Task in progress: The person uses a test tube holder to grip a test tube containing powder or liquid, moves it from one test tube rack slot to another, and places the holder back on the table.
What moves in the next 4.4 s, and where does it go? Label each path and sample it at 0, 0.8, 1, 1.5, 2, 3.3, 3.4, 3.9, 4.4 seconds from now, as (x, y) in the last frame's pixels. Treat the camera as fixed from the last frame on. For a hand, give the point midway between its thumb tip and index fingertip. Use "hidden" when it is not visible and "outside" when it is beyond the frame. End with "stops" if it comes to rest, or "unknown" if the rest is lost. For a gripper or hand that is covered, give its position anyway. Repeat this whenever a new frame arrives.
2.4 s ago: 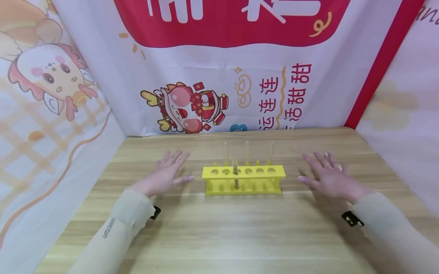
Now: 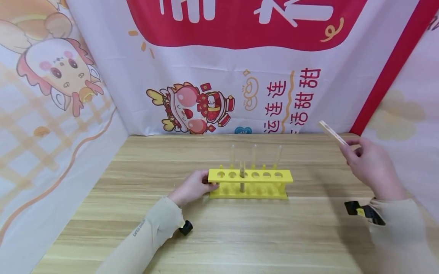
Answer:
wooden test tube holder: (339, 139) (283, 157) (276, 161) (269, 165) (263, 156) (259, 168) (259, 168) (258, 170) (261, 159)
glass test tube with brownish powder: (242, 176) (242, 176) (242, 176) (242, 176) (242, 176) (242, 176) (242, 176) (242, 174) (244, 161)
right hand: (336, 146) (283, 165) (277, 168) (272, 169) (265, 159) (262, 169) (261, 169) (259, 170) (262, 162)

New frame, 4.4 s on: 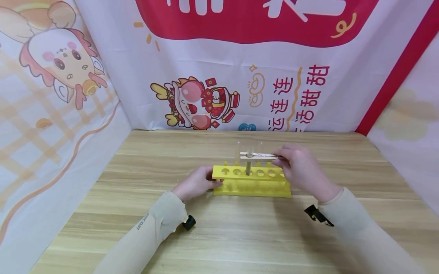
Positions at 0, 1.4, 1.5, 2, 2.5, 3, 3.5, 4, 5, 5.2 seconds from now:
wooden test tube holder: (268, 157) (291, 138) (291, 139) (286, 146) (282, 156) (279, 163) (277, 168) stops
glass test tube with brownish powder: (249, 159) (271, 141) (270, 142) (266, 151) (263, 159) (261, 168) (259, 172) stops
right hand: (268, 160) (293, 141) (292, 143) (288, 151) (283, 160) (281, 166) stops

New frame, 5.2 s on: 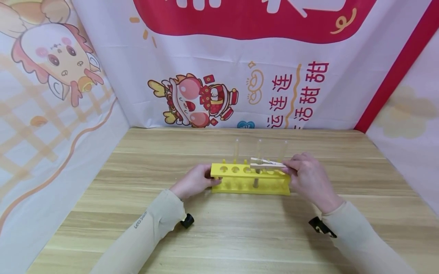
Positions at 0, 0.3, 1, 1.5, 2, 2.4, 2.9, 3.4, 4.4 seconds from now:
wooden test tube holder: (276, 165) (278, 160) (286, 145) (299, 135) (314, 133) (328, 133) (340, 141) (349, 155) (341, 172)
right hand: (279, 165) (281, 162) (289, 147) (302, 138) (315, 137) (327, 138) (338, 146) (343, 162) (338, 182)

